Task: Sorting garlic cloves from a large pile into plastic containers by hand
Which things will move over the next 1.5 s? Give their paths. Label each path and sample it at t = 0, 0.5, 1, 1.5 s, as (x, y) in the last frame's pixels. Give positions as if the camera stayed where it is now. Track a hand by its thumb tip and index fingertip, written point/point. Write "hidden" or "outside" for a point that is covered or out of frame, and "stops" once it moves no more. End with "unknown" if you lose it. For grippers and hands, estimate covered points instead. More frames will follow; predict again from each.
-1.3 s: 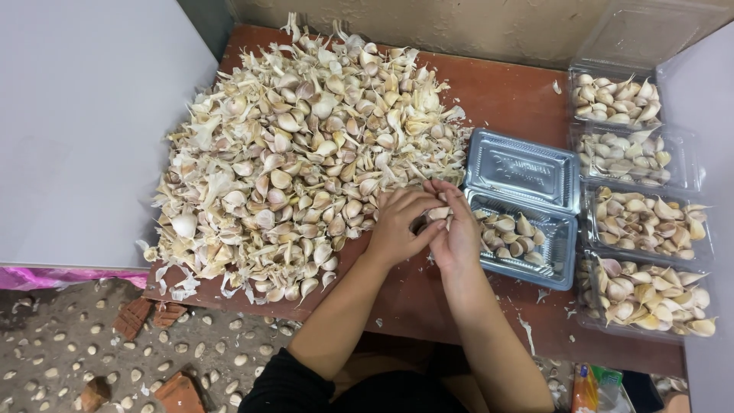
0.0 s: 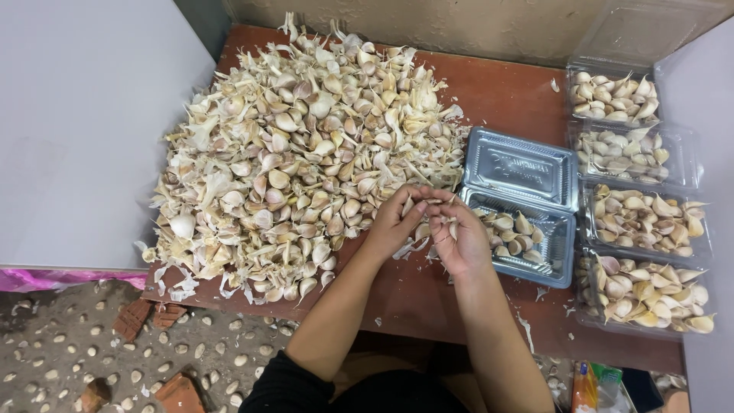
left hand: (425, 204)/(425, 199) (431, 207)/(435, 205) (424, 201)/(427, 196) (437, 219)/(442, 201)

